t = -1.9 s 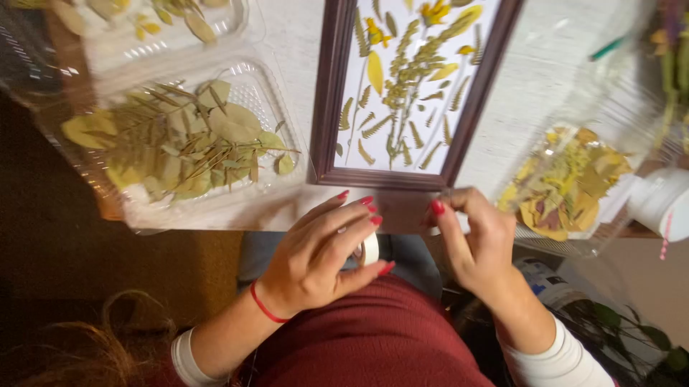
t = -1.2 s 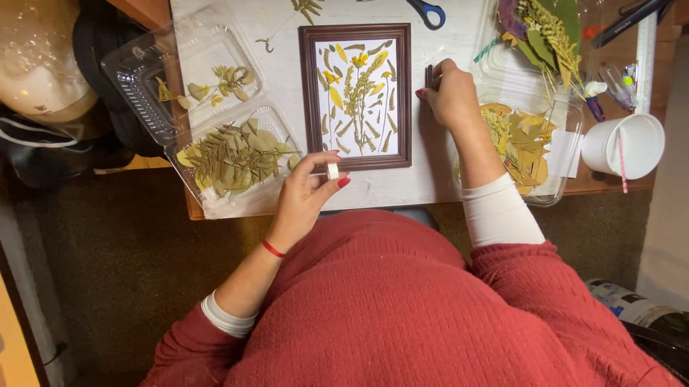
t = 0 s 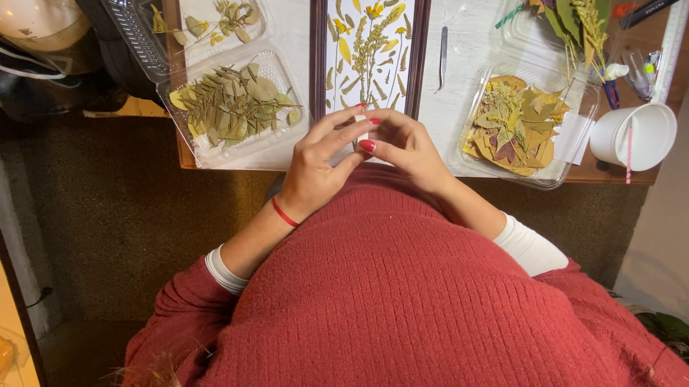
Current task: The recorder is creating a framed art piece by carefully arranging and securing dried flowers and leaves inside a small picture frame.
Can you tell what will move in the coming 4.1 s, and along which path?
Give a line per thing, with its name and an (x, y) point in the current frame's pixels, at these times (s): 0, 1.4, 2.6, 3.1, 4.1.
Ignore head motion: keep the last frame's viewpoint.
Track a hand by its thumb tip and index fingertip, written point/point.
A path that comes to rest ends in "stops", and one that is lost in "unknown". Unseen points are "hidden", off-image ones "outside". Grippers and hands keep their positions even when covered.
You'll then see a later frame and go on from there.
roll of white tape: (361, 127) (377, 137) (367, 145) (368, 151) (365, 154)
left hand: (362, 155)/(374, 124) (378, 168)/(382, 112) (373, 165)/(374, 125) (371, 170)/(373, 132) (373, 167)/(378, 140)
right hand: (370, 147)/(361, 118) (379, 156)/(386, 141) (372, 159)/(381, 146) (372, 166)/(388, 149) (374, 158)/(381, 148)

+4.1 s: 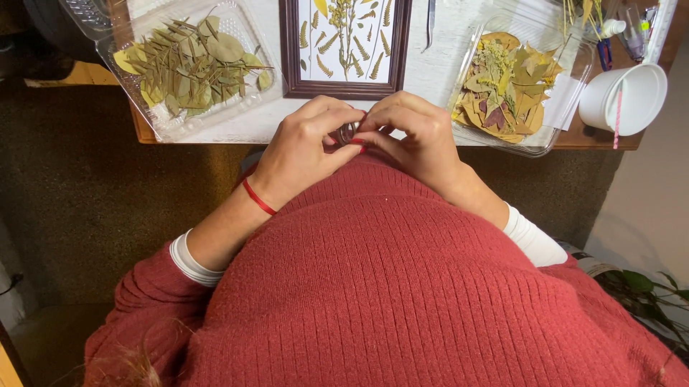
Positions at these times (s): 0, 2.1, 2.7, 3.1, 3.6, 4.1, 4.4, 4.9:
roll of white tape: (348, 132) (332, 117) (348, 121) (360, 124) (359, 130) (360, 134) (357, 134) (356, 118)
blue and black scissors: hidden outside (510, 63) (455, 126) (441, 131) (427, 127) (421, 126) (442, 122)
left hand: (357, 146)/(362, 116) (333, 129)/(337, 108) (349, 131)/(356, 110) (358, 138)/(369, 114) (358, 143)/(371, 117) (361, 144)/(373, 123) (357, 141)/(368, 120) (357, 136)/(367, 102)
right hand: (359, 136)/(366, 125) outside (466, 115)/(488, 57) (470, 163)/(461, 110) (465, 168)/(451, 114) (467, 152)/(445, 105) (472, 155)/(440, 103) (453, 157)/(439, 97)

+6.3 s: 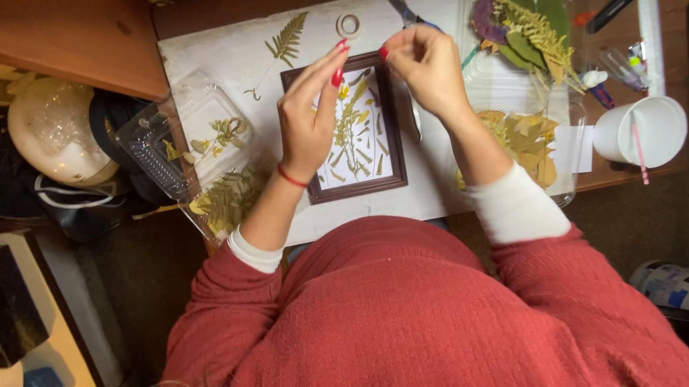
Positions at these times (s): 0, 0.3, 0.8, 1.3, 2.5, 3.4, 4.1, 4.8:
left hand: (334, 76)/(342, 49) (336, 134)/(341, 110) (331, 153)/(330, 127) (325, 154)/(325, 130) (318, 157)/(318, 133) (317, 157)/(314, 135) stops
right hand: (390, 56)/(390, 48) (364, 122)/(376, 109) (354, 135)/(373, 128) (349, 139)/(374, 134) (345, 141)/(375, 144) (342, 143)/(374, 150) stops

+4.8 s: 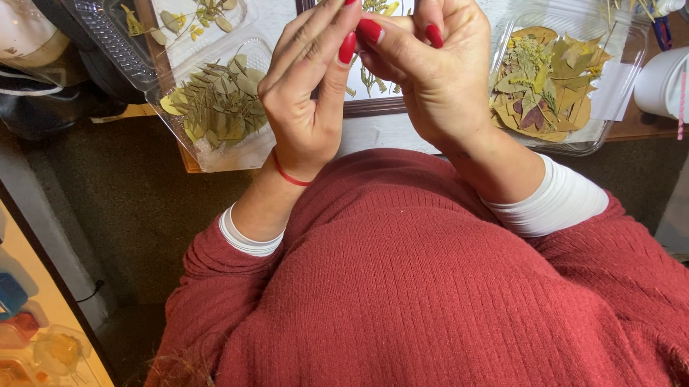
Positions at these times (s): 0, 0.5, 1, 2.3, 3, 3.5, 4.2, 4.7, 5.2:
left hand: (345, 44)/(349, 4) (343, 45)/(346, 2) (342, 44)/(342, 5) (341, 46)/(344, 7) (336, 41)/(339, 2) (333, 19)/outside (338, 18)/outside outside (401, 18)/outside
right hand: (382, 25)/(430, 42) (380, 25)/(427, 46) (378, 28)/(423, 42) (375, 21)/(429, 39) (375, 14)/(419, 28) outside outside outside (443, 3)/outside

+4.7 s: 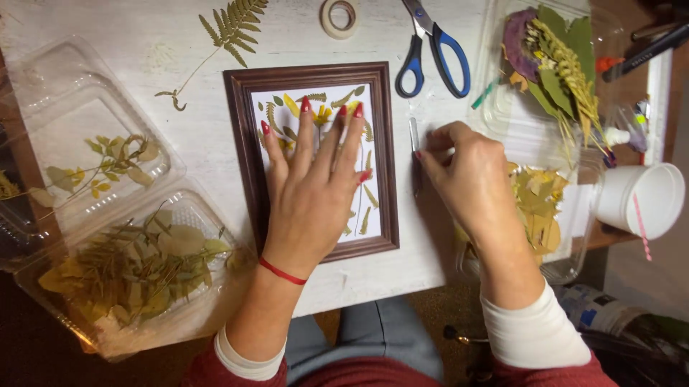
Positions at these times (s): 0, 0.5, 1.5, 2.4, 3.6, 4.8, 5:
metal tweezers: (415, 148) (411, 143) (415, 68) (453, 110) (445, 154) (450, 164) (461, 146)
small green dried leaf: (358, 91) (358, 91) hidden (395, 140) hidden (406, 165) (406, 165)
left hand: (361, 171)/(347, 113) (380, 193)/(375, 132) (365, 171)/(359, 79) (331, 127)/(328, 56) (346, 188)/(381, 161) (318, 169)/(368, 149) (302, 169)/(364, 152)
right hand: (425, 150)/(437, 136) (418, 164)/(434, 135) (403, 70)/(410, 58) (457, 109)/(455, 95) (434, 155)/(435, 145) (424, 162)/(441, 162) (435, 146)/(450, 143)

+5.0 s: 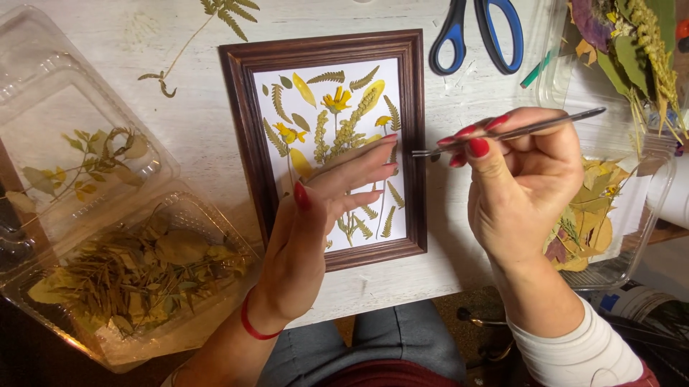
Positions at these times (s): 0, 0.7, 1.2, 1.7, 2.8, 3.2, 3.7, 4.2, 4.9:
metal tweezers: (509, 133) (482, 135) (487, 119) (455, 127) (440, 126) (474, 81) (465, 58) stops
small piece of tape: (394, 169) (391, 164) (387, 168) (386, 165) (367, 150) (397, 89) (396, 69) (399, 72) hidden
left hand: (302, 185)/(386, 146) (298, 182)/(387, 153) (284, 183)/(371, 137) (272, 169)/(380, 142) (274, 176)/(345, 118) (255, 175)/(265, 96) (347, 102)/(341, 4) (381, 109)/(414, 29) (380, 116)/(421, 53)
right hand: (480, 138)/(499, 133) (449, 141)/(471, 139) (458, 128)/(477, 123) (441, 133)/(445, 128) (408, 129)/(435, 125) (442, 78)/(465, 71) (436, 55)/(462, 43) (428, 55)/(454, 46) (426, 58)/(452, 50)

